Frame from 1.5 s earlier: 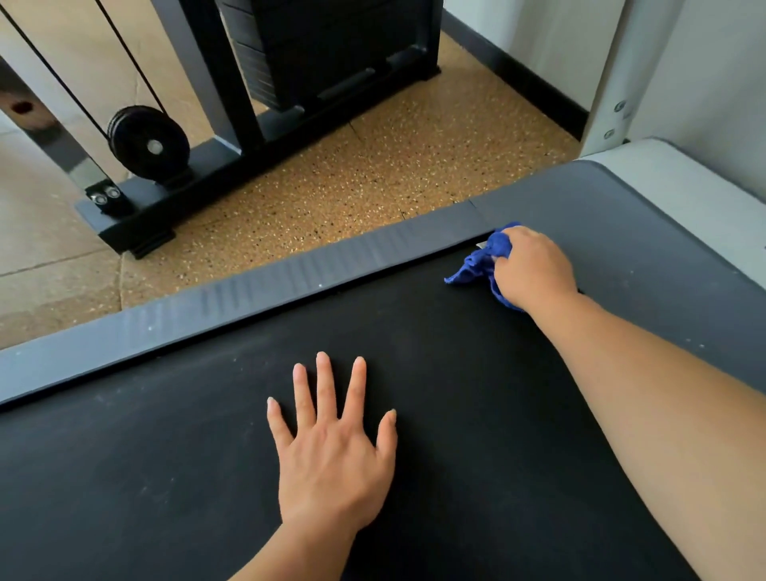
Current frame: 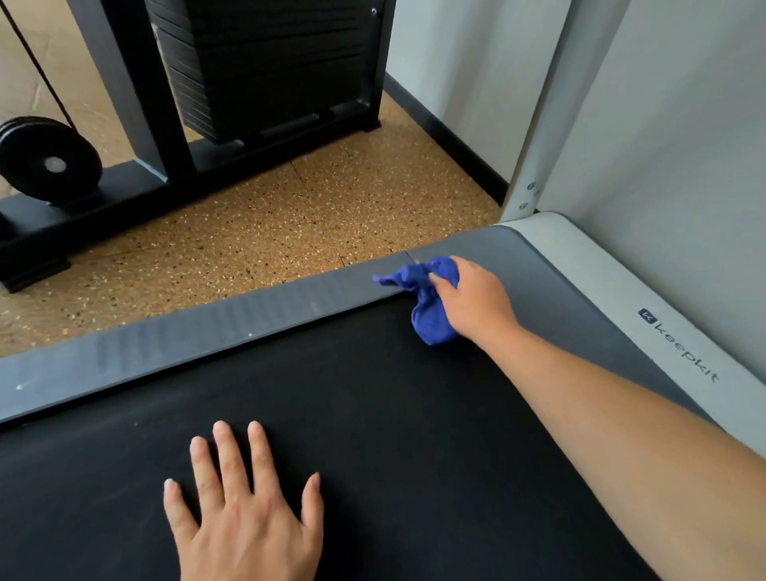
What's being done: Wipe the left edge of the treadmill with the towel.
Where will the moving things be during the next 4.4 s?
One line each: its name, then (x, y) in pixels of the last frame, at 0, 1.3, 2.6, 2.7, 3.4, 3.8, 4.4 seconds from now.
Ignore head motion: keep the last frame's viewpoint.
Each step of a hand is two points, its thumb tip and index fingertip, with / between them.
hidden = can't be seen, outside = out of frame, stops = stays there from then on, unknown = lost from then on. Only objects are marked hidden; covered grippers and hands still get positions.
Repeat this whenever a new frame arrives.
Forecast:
blue towel: (431, 295) (176, 319) (228, 316) (232, 315) (20, 392) (41, 382) outside
left hand: (309, 480)/(243, 438) (92, 549)/(78, 457) outside outside outside outside outside
right hand: (439, 275)/(436, 266) (170, 325)/(182, 297) (220, 320)/(236, 288) (225, 320)/(239, 289) outside/(12, 352) (25, 391)/(37, 348) outside

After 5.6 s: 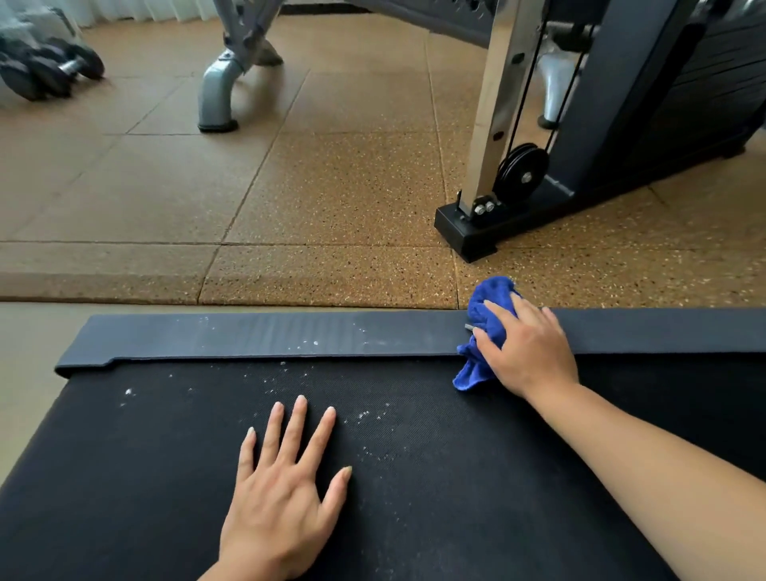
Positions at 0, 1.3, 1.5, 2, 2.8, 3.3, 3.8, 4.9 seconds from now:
blue towel: (490, 331) (228, 339) (189, 337) (333, 340) (290, 342) (469, 360) (363, 357) (317, 357)
left hand: (343, 470)/(328, 414) (191, 468)/(197, 422) (176, 460)/(186, 418) (178, 475)/(183, 413) (176, 456)/(178, 407) (171, 459)/(175, 401) (173, 454)/(175, 401) (167, 461)/(164, 396)
right hand: (477, 329)/(488, 310) (186, 357)/(218, 324) (149, 362)/(171, 327) (321, 344)/(333, 315) (256, 370)/(277, 329) (472, 364)/(476, 330) (308, 382)/(342, 335) (272, 377)/(283, 341)

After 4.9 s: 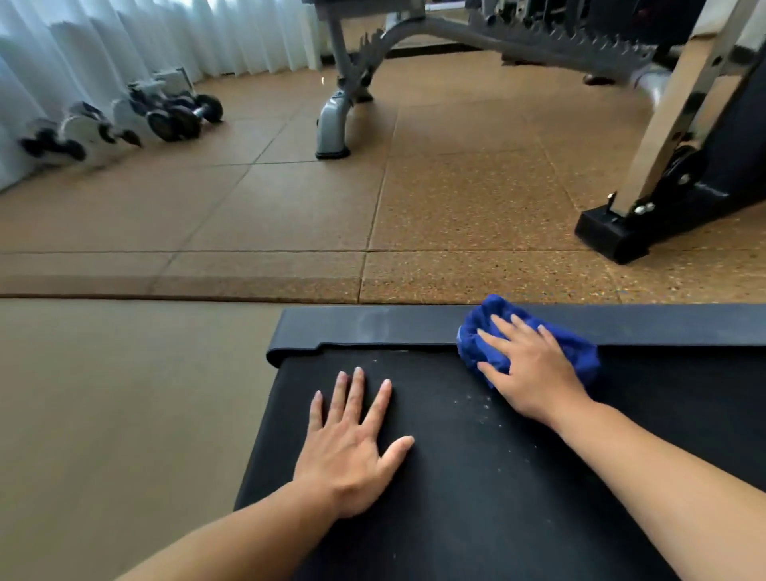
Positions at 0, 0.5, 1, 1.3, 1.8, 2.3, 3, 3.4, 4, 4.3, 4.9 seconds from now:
blue towel: (521, 344) (390, 323) (338, 317) (366, 324) (319, 325) (285, 331) (432, 330) (423, 369) (383, 392) (359, 376) (304, 470)
left hand: (407, 433)/(388, 375) (363, 439)/(345, 403) (371, 451)/(351, 404) (366, 448)/(345, 400) (370, 446)/(345, 400) (370, 449)/(345, 403) (328, 442)/(294, 392) (295, 413)/(263, 391) (238, 475)/(248, 455) (234, 463)/(226, 419) (240, 477)/(232, 435)
right hand: (477, 363)/(475, 331) (346, 348)/(348, 317) (283, 344)/(289, 317) (339, 355)/(331, 320) (288, 345)/(279, 326) (244, 367)/(264, 364) (407, 347)/(399, 323) (388, 396)/(384, 369) (324, 415)/(336, 372) (286, 386)/(306, 349) (239, 533)/(234, 476)

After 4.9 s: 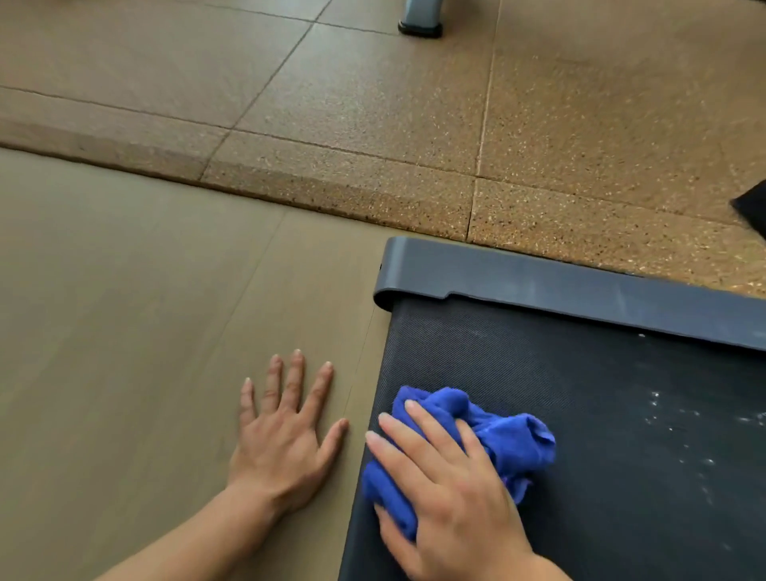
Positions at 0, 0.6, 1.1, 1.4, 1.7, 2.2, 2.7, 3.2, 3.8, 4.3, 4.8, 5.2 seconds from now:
blue towel: (455, 449) (453, 352) (456, 555) (474, 424) (472, 429) (455, 568) outside (456, 453) (515, 476) (448, 536) outside outside
left hand: (338, 422)/(320, 372) (342, 419)/(324, 361) (344, 421)/(324, 363) (346, 422)/(324, 366) (340, 435)/(320, 374) (283, 510)/(284, 459) outside/(282, 500) outside/(280, 509) (284, 574)/(273, 498) outside/(277, 499) (279, 560)/(273, 495) outside/(267, 565)
right hand: (380, 506)/(368, 440) (374, 374)/(382, 337) outside/(365, 563) (379, 445)/(387, 381) (382, 456)/(393, 391) outside/(360, 571) outside (372, 477)/(370, 423) (459, 528)/(440, 458) (355, 579)/(356, 500) outside outside

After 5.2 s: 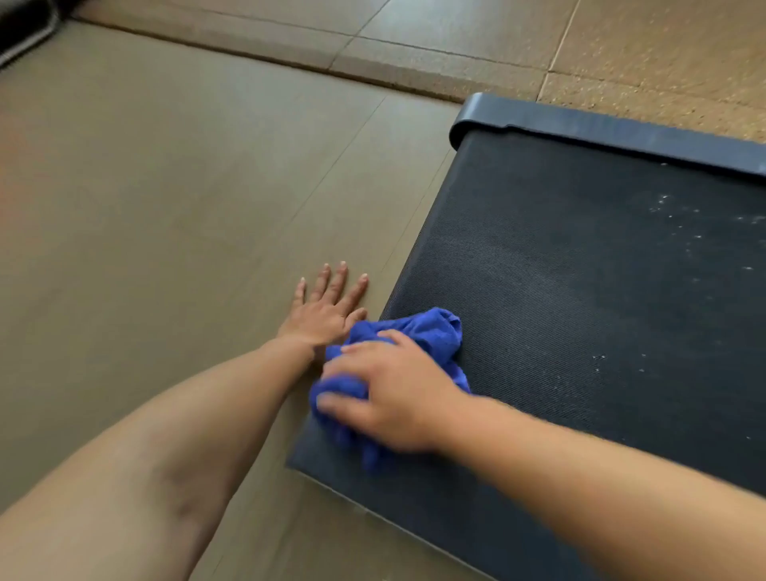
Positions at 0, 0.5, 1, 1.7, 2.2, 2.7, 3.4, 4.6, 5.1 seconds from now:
blue towel: (393, 369) (489, 456) (376, 412) (483, 490) (437, 458) (588, 534) (580, 490) (444, 418) (386, 427)
left hand: (361, 308)/(360, 271) (341, 348)/(345, 311) (342, 355)/(343, 311) (334, 364)/(343, 330) (296, 347)/(302, 308) (430, 461)/(433, 391) (430, 442)/(417, 367) (324, 386)/(322, 335) (329, 400)/(327, 344)
right hand: (325, 401)/(326, 396) (449, 523)/(421, 476) (303, 473)/(301, 428) outside/(383, 531) (408, 555)/(366, 490) outside/(519, 572) (484, 542)/(472, 455) (372, 437)/(384, 403) (320, 503)/(302, 448)

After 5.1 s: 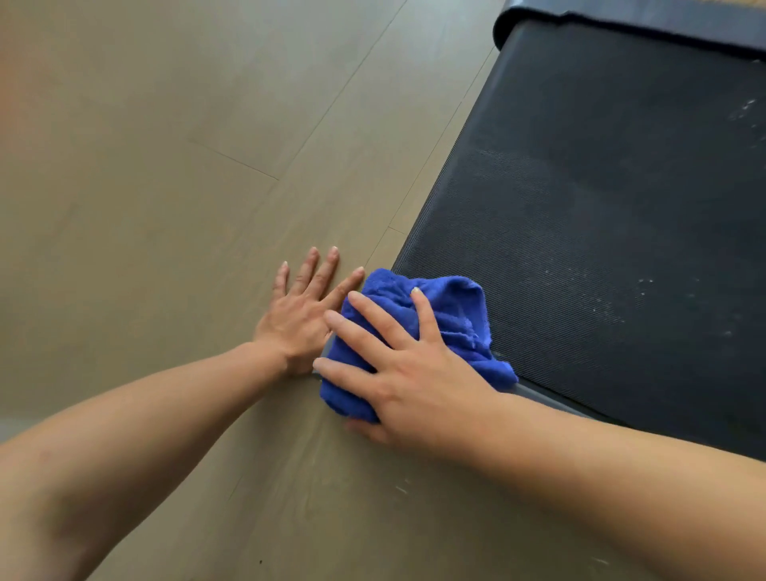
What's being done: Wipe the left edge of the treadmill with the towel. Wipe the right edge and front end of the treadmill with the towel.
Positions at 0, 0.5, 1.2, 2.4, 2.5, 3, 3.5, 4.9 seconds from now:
blue towel: (413, 341) (579, 401) (601, 287) (685, 499) (750, 532) outside outside outside
left hand: (353, 319)/(352, 264) (354, 317)/(359, 268) (516, 254)/(514, 181) (595, 363)/(617, 326) (592, 364)/(615, 324) (642, 402)/(634, 320) (697, 464)/(685, 375) (635, 433)/(625, 349)
right hand: (348, 407)/(329, 357) (520, 438)/(507, 388) (562, 313)/(551, 272) (604, 535)/(585, 476) (667, 562)/(645, 502) outside outside outside

